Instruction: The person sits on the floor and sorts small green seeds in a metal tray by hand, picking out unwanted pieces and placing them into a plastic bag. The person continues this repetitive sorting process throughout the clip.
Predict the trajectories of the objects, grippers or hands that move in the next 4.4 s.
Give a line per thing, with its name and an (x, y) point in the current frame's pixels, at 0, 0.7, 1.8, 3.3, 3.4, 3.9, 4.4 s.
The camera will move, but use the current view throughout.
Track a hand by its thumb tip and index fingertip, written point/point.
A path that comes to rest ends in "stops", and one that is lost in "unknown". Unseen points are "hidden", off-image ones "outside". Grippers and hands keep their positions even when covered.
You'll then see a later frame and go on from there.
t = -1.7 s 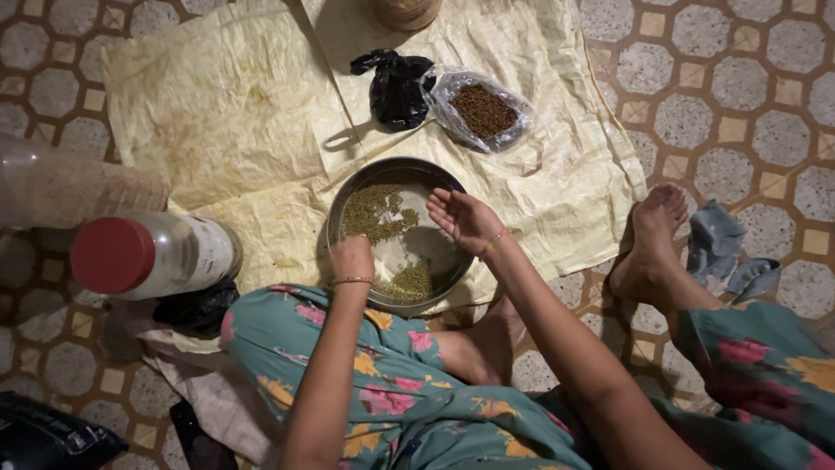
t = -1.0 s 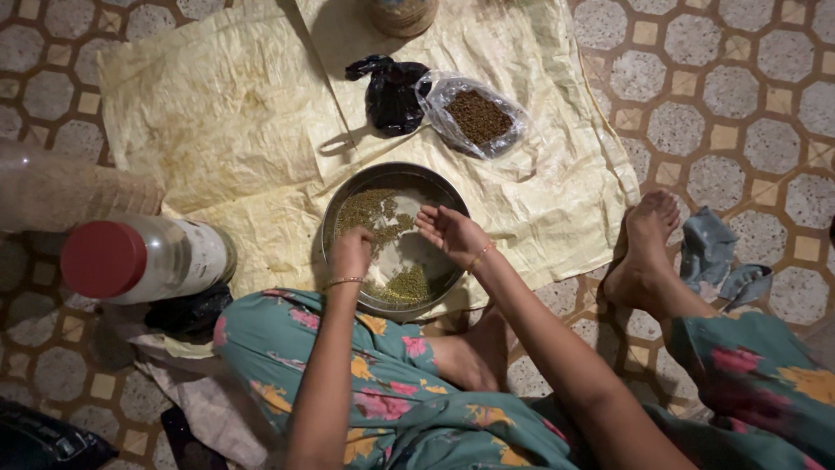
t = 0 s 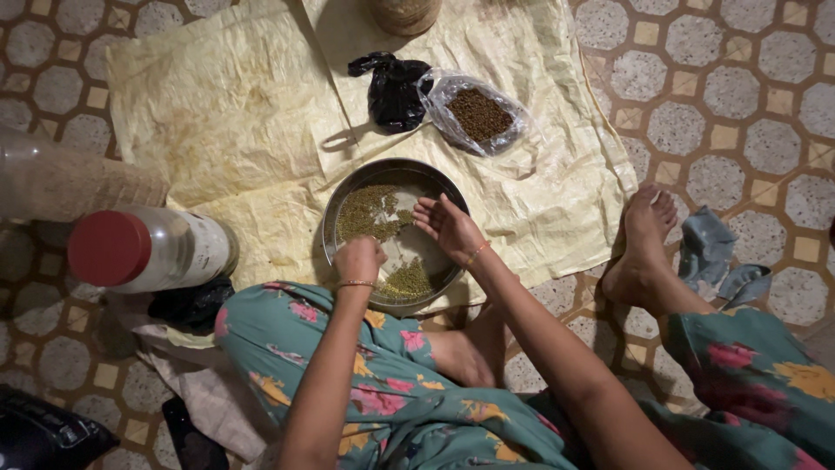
left hand: (383, 258)/(378, 260) (387, 251)/(388, 255) (367, 243)/(367, 244) (379, 242)/(378, 244) (376, 241)/(378, 242) (382, 242)/(379, 243) (369, 233)/(369, 233)
right hand: (442, 194)/(419, 201) (441, 195)/(419, 203) (430, 207)/(413, 209) stops

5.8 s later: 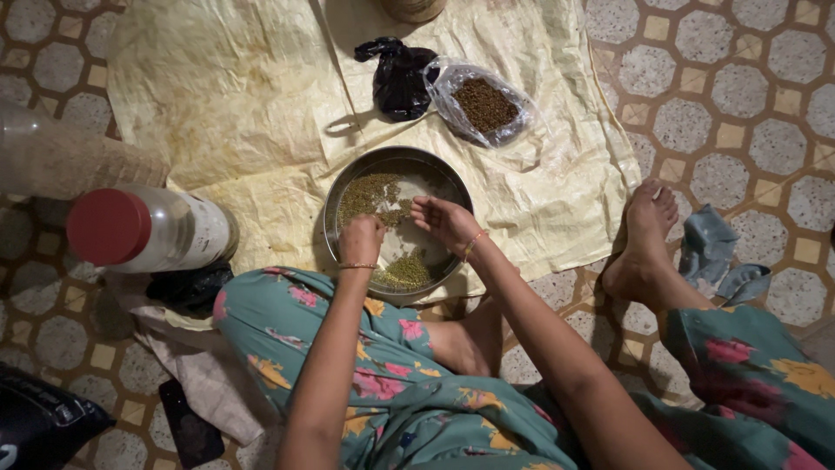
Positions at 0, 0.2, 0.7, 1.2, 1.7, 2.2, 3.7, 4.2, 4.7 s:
left hand: (384, 229)/(381, 230) (390, 224)/(387, 225) (387, 223)/(385, 223) (389, 230)/(384, 229) (382, 222)/(387, 221) (387, 223)/(385, 222) (385, 217)/(388, 214) (390, 204)/(393, 201) (389, 235)/(384, 233)
right hand: (433, 197)/(416, 201) (432, 198)/(415, 203) (433, 198)/(416, 202) (440, 190)/(423, 190) (443, 190)/(428, 186) (443, 189)/(428, 186) (442, 189)/(425, 188) (435, 198)/(417, 199) (439, 195)/(423, 194)

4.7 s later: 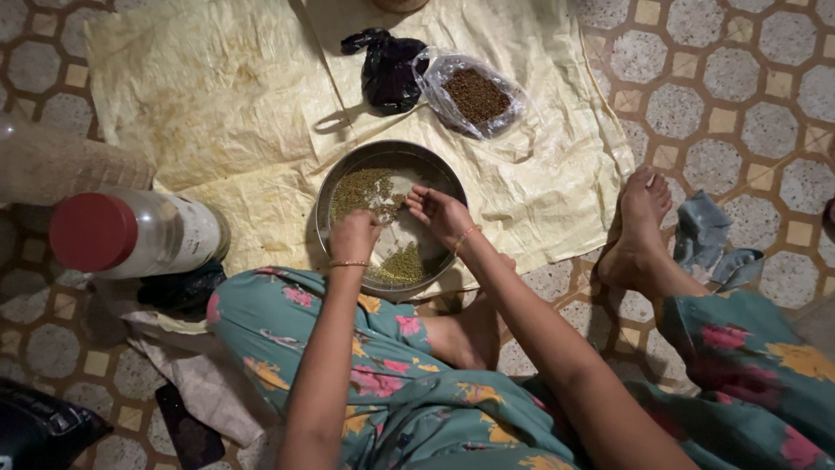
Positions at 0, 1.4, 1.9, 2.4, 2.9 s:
left hand: (382, 231)/(376, 229) (392, 208)/(392, 202) (362, 219)/(377, 212) (385, 225)/(382, 227) (381, 219)/(379, 218)

